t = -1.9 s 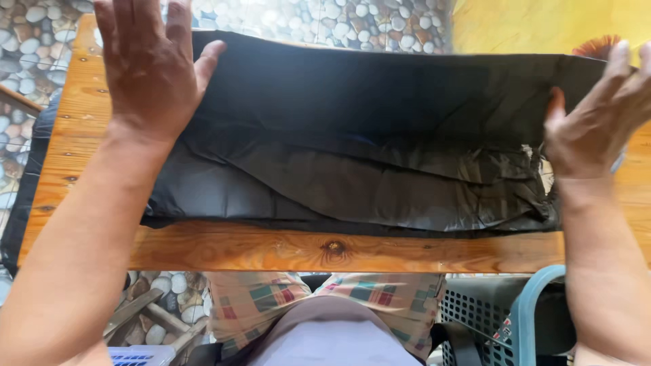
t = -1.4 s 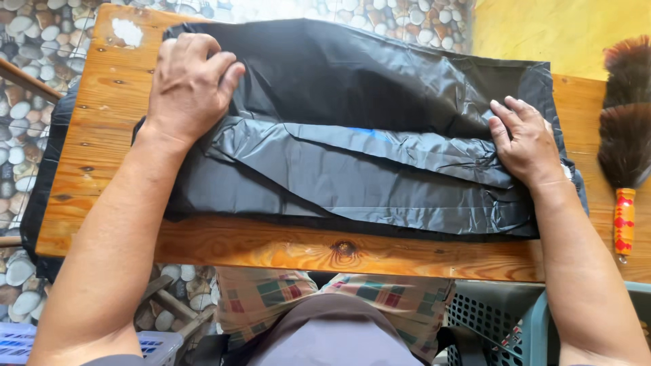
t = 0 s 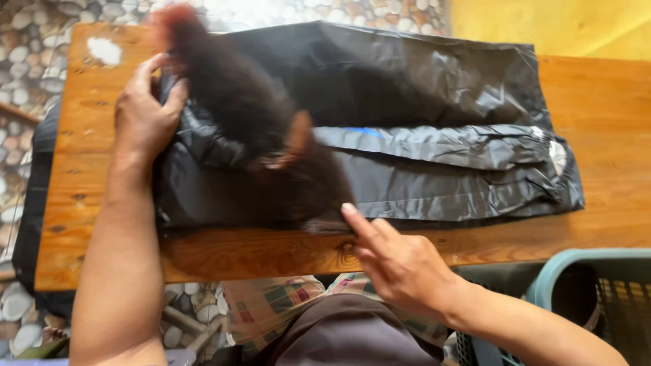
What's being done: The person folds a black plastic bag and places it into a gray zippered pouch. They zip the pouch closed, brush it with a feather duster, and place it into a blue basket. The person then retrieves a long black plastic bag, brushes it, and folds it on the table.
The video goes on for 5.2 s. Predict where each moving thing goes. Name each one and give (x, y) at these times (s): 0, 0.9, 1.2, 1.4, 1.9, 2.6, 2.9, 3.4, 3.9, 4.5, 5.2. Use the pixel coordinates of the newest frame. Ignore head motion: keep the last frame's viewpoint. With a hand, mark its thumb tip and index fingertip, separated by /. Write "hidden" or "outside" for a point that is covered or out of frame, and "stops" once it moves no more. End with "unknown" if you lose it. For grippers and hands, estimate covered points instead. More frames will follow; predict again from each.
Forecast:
long black plastic bag (raincoat-like): (366, 130) (356, 139) (363, 137) (349, 137) (345, 146) (347, 131) (365, 132) (352, 134) (339, 133) (351, 135) (372, 134)
feather duster with orange handle: (285, 158) (515, 171) (376, 188) (512, 161) (458, 173) (518, 173) (343, 197) (409, 153) (470, 166) (560, 168) (395, 204)
left hand: (184, 86)/(165, 60) (179, 83)/(156, 57) (260, 127)/(255, 93) (331, 170)/(330, 125) (356, 105)/(347, 95) (311, 139)/(302, 118) (225, 137)/(202, 96) (214, 139)/(201, 108) (297, 207)/(308, 158) (313, 77)/(304, 88) (315, 151)/(313, 109)
right hand: (369, 251)/(358, 207) (491, 228)/(505, 202) (426, 270)/(420, 222) (468, 260)/(474, 221) (466, 292)/(472, 247) (486, 235)/(489, 220) (397, 264)/(385, 230) (438, 223)/(439, 199) (478, 264)/(472, 242) (513, 261)/(509, 271) (441, 282)/(437, 231)

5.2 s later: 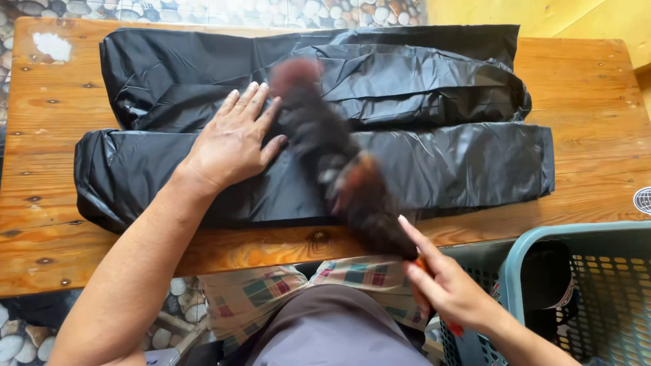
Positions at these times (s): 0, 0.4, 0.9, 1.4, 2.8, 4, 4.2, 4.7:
long black plastic bag (raincoat-like): (341, 120) (312, 129) (341, 133) (313, 139) (305, 138) (292, 128) (296, 126) (295, 137)
feather duster with orange handle: (356, 188) (487, 166) (284, 180) (519, 174) (547, 177) (571, 112) (553, 118) (476, 122)
left hand: (283, 140)/(279, 97) (262, 146)/(239, 93) (181, 154)/(158, 110) (182, 159)/(161, 114) (169, 166)/(139, 123) (187, 152)/(181, 148) (187, 149)/(182, 146) (189, 138)/(178, 130)
right hand: (412, 264)/(409, 214) (465, 222)/(465, 236) (330, 252)/(322, 217) (482, 212)/(481, 230) (533, 202)/(530, 222) (564, 145)/(554, 161) (545, 151)/(541, 166) (459, 189)/(466, 190)

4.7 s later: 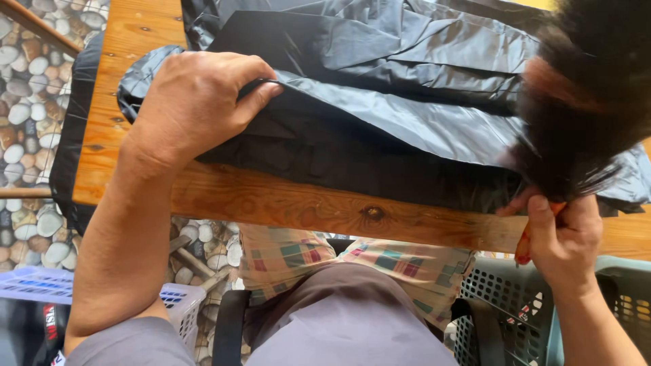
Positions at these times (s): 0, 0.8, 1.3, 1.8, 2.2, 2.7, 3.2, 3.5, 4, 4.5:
long black plastic bag (raincoat-like): (376, 107) (370, 98) (380, 91) (368, 88) (391, 90) (403, 91) (383, 83) (392, 81) (385, 81) (381, 79)
feather duster with orange handle: (580, 127) (585, 124) (537, 127) (552, 222) (460, 165) (252, 161) (596, 158) (376, 176) outside outside
left hand: (275, 87)/(266, 77) (321, 170)/(320, 152) (351, 152)/(330, 162) (308, 165)/(289, 124) (251, 136)/(203, 90) (248, 146)/(216, 107) (254, 137)/(210, 92) (240, 102)/(203, 74) (311, 50)/outside (377, 18)/outside
right hand: (538, 196)/(544, 199) (549, 176)/(559, 140) (500, 219)/(495, 234) (507, 279)/(504, 298) (426, 258)/(426, 263) (321, 231)/(310, 181) (548, 215)/(558, 207) (435, 255)/(433, 210) (629, 170)/(636, 184) (602, 150)/(597, 152)

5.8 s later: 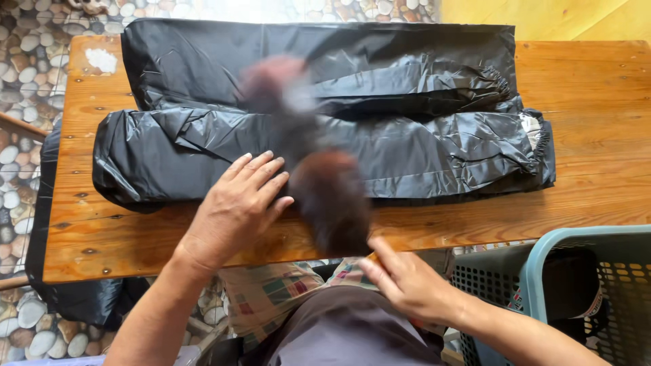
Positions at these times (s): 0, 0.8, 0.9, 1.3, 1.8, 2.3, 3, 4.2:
long black plastic bag (raincoat-like): (331, 114) (315, 119) (314, 120) (319, 123) (309, 153) (326, 150) (328, 150) (324, 144)
feather duster with orange handle: (328, 193) (404, 187) (475, 173) (577, 158) (530, 153) (511, 157) (256, 217) (611, 99)
right hand: (365, 268)/(373, 263) (442, 280)/(434, 274) (472, 257)/(464, 258) (544, 225)/(524, 216) (522, 224)/(512, 224) (501, 217)/(487, 214) (304, 281)/(321, 287) (593, 155)/(602, 172)

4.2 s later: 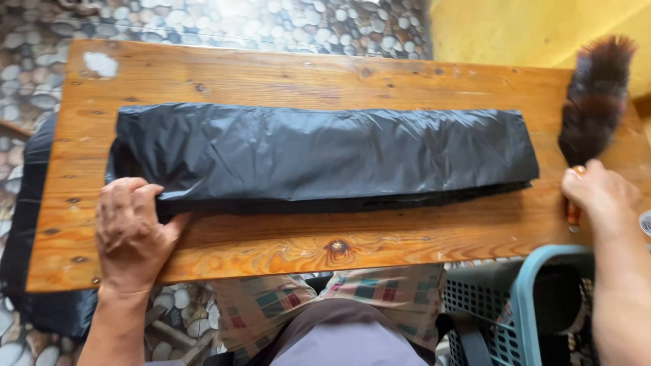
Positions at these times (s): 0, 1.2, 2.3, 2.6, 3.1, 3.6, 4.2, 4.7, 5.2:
long black plastic bag (raincoat-like): (323, 156) (325, 156) (314, 163) (313, 163) (324, 160) (312, 162) (305, 161) (318, 166) (320, 169)
left hand: (192, 204)/(155, 191) (217, 154)/(183, 109) (218, 160)/(179, 114) (217, 162)/(176, 114) (211, 163)/(172, 117) (212, 162)/(175, 116) (178, 151)/(163, 118) (151, 156)/(96, 140) (145, 157)/(102, 146)
right hand: (573, 175)/(581, 191) (268, 167)/(278, 118) (467, 158)/(490, 131) (470, 149)/(490, 126) (198, 163)/(201, 121) (390, 148)/(408, 116) (478, 148)/(499, 128) (489, 150)/(510, 150) (491, 147)/(494, 143)

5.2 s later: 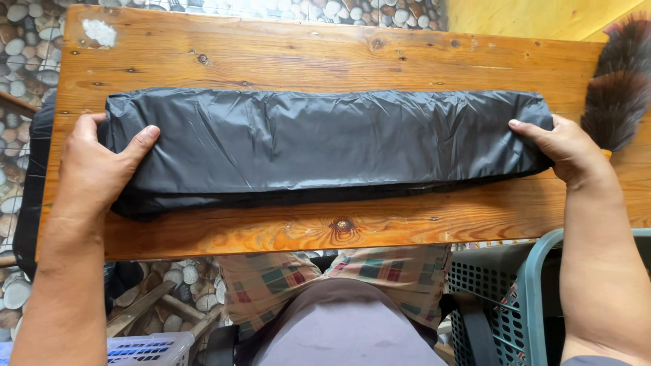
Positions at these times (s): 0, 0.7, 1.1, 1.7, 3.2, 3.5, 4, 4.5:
long black plastic bag (raincoat-like): (331, 145) (327, 161) (324, 157) (310, 187) (309, 117) (288, 118) (304, 115) (303, 116)
left hand: (153, 131)/(110, 119) (146, 177)/(141, 161) (166, 220)/(156, 200) (289, 351)/(284, 290) (337, 111)/(310, 69) (445, 102)/(442, 69) (487, 83)/(468, 75) (480, 84)/(463, 80)
right hand: (511, 124)/(514, 121) (531, 83)/(560, 77) (404, 174)/(391, 187) (346, 215)/(342, 178) (479, 111)/(488, 80) (501, 91)/(509, 66) (517, 78)/(530, 73) (501, 72)/(496, 64)

